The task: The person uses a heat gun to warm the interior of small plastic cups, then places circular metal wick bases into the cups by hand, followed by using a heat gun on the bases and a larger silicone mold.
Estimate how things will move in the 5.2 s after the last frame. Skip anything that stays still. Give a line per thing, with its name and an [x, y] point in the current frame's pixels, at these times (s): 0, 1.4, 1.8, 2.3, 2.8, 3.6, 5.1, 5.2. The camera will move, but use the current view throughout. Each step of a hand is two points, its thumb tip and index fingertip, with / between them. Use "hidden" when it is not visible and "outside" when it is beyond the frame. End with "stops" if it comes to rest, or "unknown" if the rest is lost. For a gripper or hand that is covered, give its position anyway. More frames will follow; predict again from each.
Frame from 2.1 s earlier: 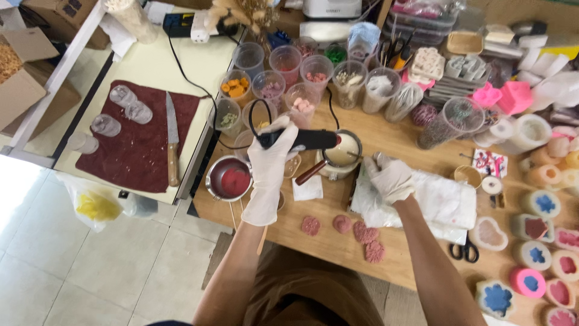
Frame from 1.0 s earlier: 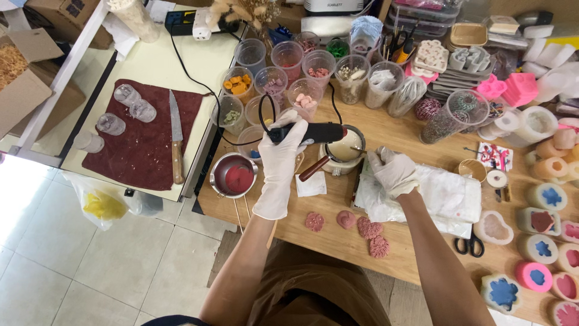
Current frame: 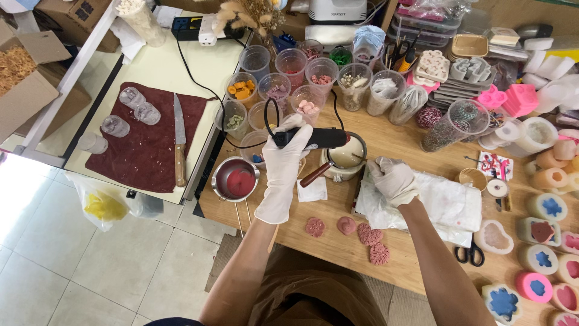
black heat gun with red nozzle: [312, 138] [312, 139] [312, 139] [312, 140] [313, 140] [269, 146] [127, 170] [127, 170]
left hand: [307, 129]/[300, 119] [307, 131]/[301, 124] [306, 129]/[299, 120] [305, 129]/[300, 124] [304, 129]/[300, 123] [245, 133]/[247, 127] [327, 170]/[317, 172] [325, 168]/[317, 171]
right hand: [369, 164]/[377, 169] [371, 162]/[379, 168] [371, 164]/[378, 166] [372, 164]/[379, 167] [370, 164]/[380, 165] [367, 167]/[373, 164] [379, 175]/[380, 167] [377, 176]/[367, 162]

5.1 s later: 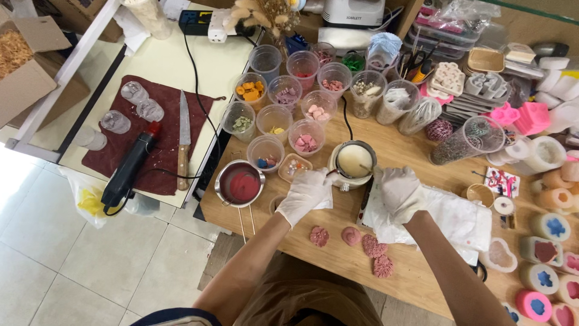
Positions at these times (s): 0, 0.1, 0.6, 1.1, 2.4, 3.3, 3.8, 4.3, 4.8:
metal stirring spoon: [369, 169] [367, 172] [367, 169] [376, 162] [381, 165] [369, 170] [369, 171] [363, 170] [365, 169]
right hand: [388, 184]/[389, 175] [386, 184]/[377, 170] [379, 175]/[381, 175] [383, 163]/[383, 159] [393, 168]/[394, 166] [374, 176]/[388, 182] [372, 178]/[381, 182] [374, 184]/[372, 182] [380, 178]/[370, 168]

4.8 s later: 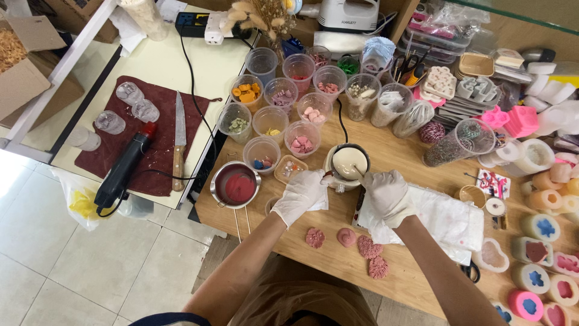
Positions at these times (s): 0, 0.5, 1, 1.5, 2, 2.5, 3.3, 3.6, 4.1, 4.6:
right hand: [373, 181]/[364, 170] [362, 184]/[370, 192] [370, 184]/[365, 177] [366, 184]/[364, 183] [375, 184]/[366, 178] [371, 178]/[377, 183] [373, 182]/[379, 179] [375, 187]/[373, 179] [363, 189]/[361, 178] [377, 178]/[374, 177]

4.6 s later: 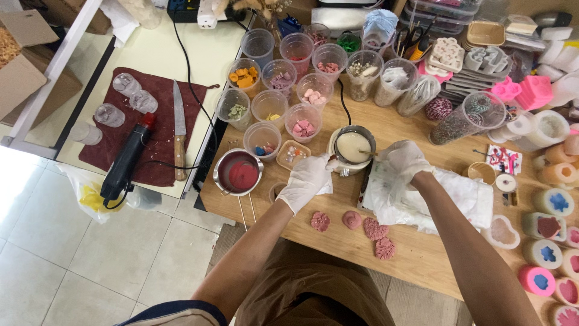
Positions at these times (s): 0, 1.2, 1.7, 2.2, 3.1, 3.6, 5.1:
metal stirring spoon: [369, 153] [365, 153] [366, 152] [372, 148] [372, 153] [375, 151] [366, 169]
small metal wax pot with wooden handle: [354, 146] [353, 145] [353, 145] [355, 144] [355, 145] [355, 145] [347, 156]
left hand: [331, 161]/[326, 163] [334, 162]/[324, 162] [332, 161]/[324, 165] [333, 162]/[324, 163] [335, 162]/[323, 164] [334, 162]/[323, 163] [176, 157]/[163, 147]
right hand: [384, 157]/[381, 157] [380, 167]/[381, 165] [390, 168]/[371, 150] [393, 166]/[373, 144] [380, 160]/[379, 159] [380, 158]/[382, 151] [377, 163]/[385, 158]

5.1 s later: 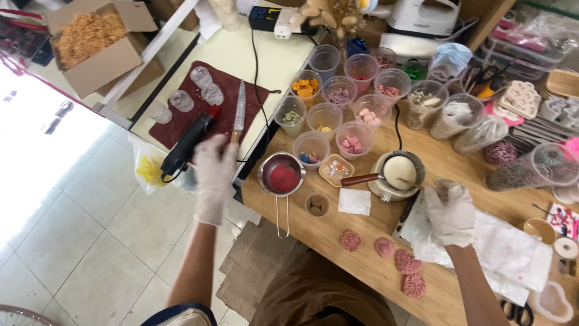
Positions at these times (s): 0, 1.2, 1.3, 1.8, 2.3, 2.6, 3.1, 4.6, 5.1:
black heat gun with red nozzle: [189, 142] [350, 159] [346, 162] [368, 155] [346, 168] [340, 158] [346, 147] [359, 150] [359, 150]
left hand: [232, 148]/[223, 137] [320, 173]/[313, 148] [318, 183]/[316, 165] [306, 191]/[296, 183] [302, 159]/[327, 141] [302, 146]/[322, 133] [332, 138]/[336, 123] [357, 139]/[356, 124] [358, 141]/[357, 124]
right hand: [427, 189]/[436, 186] [369, 163]/[355, 144] [366, 171]/[355, 145] [384, 163]/[383, 135] [382, 196]/[390, 163] [375, 182]/[371, 171] [423, 186]/[438, 201] [419, 191]/[427, 195] [417, 189]/[427, 194]

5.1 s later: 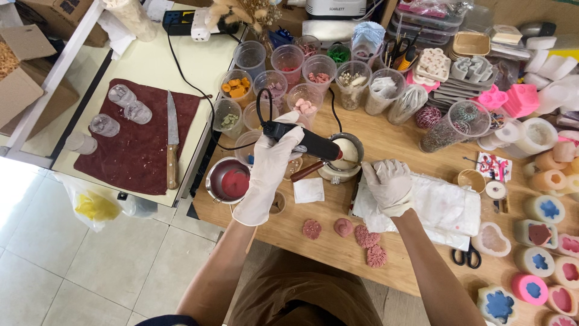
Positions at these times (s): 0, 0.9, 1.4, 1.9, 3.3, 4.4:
black heat gun with red nozzle: [304, 141] [303, 142] [303, 142] [307, 136] [315, 133] [311, 131]
left hand: [297, 133]/[295, 117] [296, 132]/[293, 117] [297, 133]/[293, 116] [305, 126]/[300, 109] [315, 122]/[310, 104] [312, 121]/[308, 103]

